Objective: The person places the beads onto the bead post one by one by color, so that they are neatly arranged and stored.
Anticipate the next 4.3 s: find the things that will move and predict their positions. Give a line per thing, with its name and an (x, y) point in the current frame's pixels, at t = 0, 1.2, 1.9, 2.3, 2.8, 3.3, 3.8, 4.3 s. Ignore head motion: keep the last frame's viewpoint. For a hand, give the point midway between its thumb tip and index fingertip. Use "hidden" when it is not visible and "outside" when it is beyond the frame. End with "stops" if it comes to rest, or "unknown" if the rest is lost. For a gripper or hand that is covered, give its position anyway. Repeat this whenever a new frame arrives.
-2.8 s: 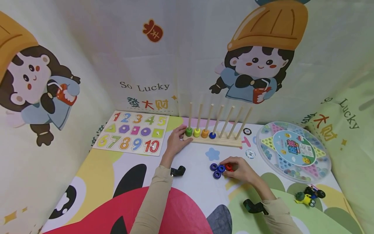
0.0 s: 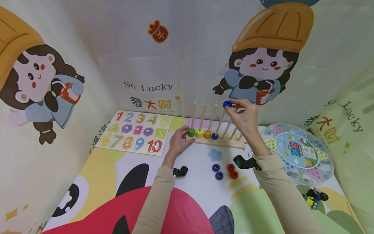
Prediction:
blue ring bead: (227, 104) (216, 134) stops
purple ring bead: (216, 168) (216, 168) (216, 168) (217, 161) (223, 150) (234, 125) (241, 107) (237, 108)
right hand: (228, 104) (220, 162) (214, 169) (216, 164) (223, 151) (235, 125) (243, 106) (239, 106)

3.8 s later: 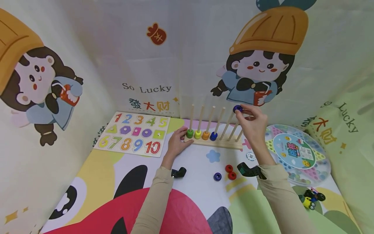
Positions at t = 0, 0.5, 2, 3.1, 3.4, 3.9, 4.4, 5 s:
purple ring bead: (238, 109) (235, 109) (221, 138) stops
purple ring bead: (217, 177) (217, 177) (217, 177) (218, 173) (220, 164) (230, 136) (239, 112) (227, 133)
right hand: (240, 108) (236, 107) (221, 173) (217, 176) (218, 167) (229, 137) (241, 111) (238, 107)

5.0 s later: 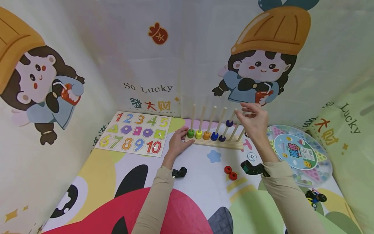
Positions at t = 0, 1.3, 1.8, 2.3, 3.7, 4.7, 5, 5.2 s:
red ring bead: (228, 170) (229, 170) (230, 164) (236, 146) (248, 107) (231, 140) stops
right hand: (239, 107) (228, 172) (230, 165) (236, 147) (250, 106) (247, 136) (237, 161) (233, 173)

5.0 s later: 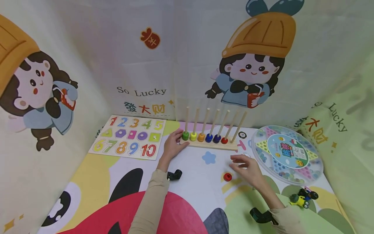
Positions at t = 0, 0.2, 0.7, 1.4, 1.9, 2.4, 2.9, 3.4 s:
red ring bead: (227, 177) (227, 176) (228, 176) (239, 142) (241, 118) (242, 110) (238, 110) (225, 137)
right hand: (231, 162) (227, 173) (227, 179) (239, 144) (243, 119) (243, 109) stops

